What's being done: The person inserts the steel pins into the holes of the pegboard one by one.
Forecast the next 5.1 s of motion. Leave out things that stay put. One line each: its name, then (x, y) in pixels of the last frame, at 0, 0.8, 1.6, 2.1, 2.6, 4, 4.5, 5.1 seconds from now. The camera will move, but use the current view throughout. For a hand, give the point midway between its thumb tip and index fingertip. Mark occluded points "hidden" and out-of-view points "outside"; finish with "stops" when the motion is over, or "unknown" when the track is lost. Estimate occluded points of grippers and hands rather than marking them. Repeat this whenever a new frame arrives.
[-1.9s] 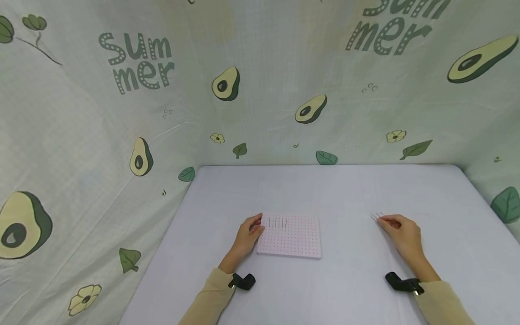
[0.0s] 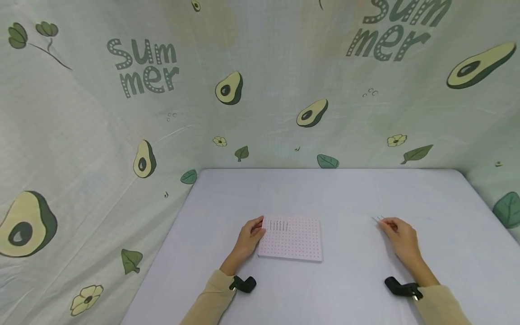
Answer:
thin steel pin: (379, 223) (373, 216) (345, 214) (323, 213) (302, 219) (290, 224) stops
right hand: (387, 225) (380, 218) (351, 214) (328, 213) (305, 220) (292, 229) (293, 229) (314, 221)

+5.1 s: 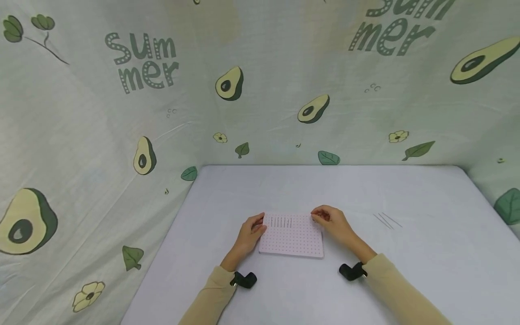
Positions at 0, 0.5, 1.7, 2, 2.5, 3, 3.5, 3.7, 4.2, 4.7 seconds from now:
thin steel pin: (382, 220) (382, 220) (382, 220) (382, 220) (382, 220) (381, 219) (381, 220) (380, 219) (372, 212) (359, 209)
right hand: (315, 218) (344, 213) (385, 213) (388, 216) (388, 219) (389, 221) (389, 222) (387, 220) (380, 214) (365, 209)

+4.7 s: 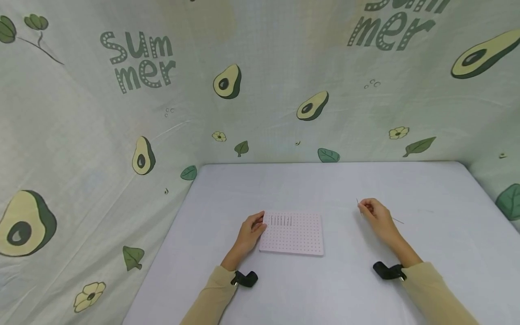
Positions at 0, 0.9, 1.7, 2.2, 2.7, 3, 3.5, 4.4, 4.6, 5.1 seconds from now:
thin steel pin: (359, 207) (322, 208) (300, 217) (295, 219) stops
right hand: (365, 207) (327, 208) (302, 218) (297, 221) (296, 223) (296, 224) (315, 217) (366, 208) (377, 209) (391, 214)

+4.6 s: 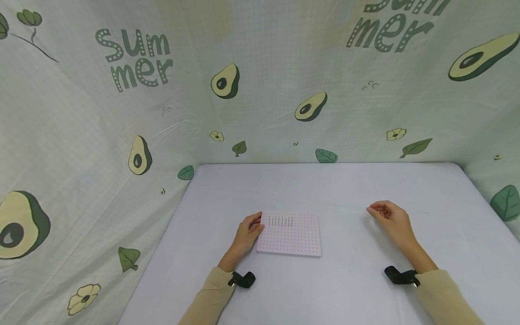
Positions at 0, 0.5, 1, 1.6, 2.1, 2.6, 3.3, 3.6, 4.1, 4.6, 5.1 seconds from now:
thin steel pin: (383, 219) (383, 219) (383, 219) (383, 217) (383, 217) (384, 217) (384, 216) (380, 213) (365, 210) (349, 210) (323, 217)
right hand: (375, 210) (389, 215) (394, 219) (391, 219) (391, 221) (391, 221) (391, 219) (388, 215) (372, 212) (354, 212) (328, 216)

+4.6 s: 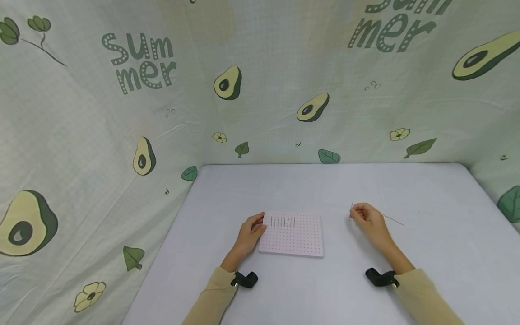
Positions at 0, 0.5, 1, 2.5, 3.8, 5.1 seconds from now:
thin steel pin: (351, 210) (325, 217) (304, 220) (298, 221) stops
right hand: (356, 213) (330, 217) (307, 221) (302, 224) (360, 212) (397, 217)

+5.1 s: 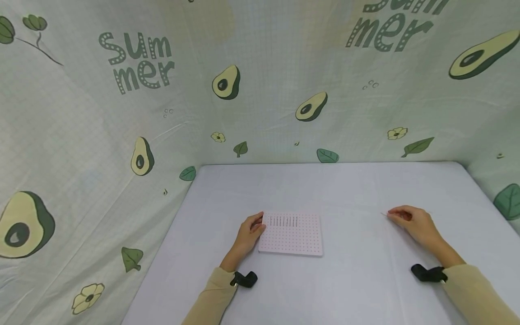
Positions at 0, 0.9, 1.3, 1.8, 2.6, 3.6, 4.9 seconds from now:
thin steel pin: (391, 218) (391, 217) (390, 217) (391, 217) (390, 215) (366, 206) (313, 213)
right hand: (396, 215) (397, 218) (397, 219) (398, 220) (398, 217) (372, 207) (317, 215)

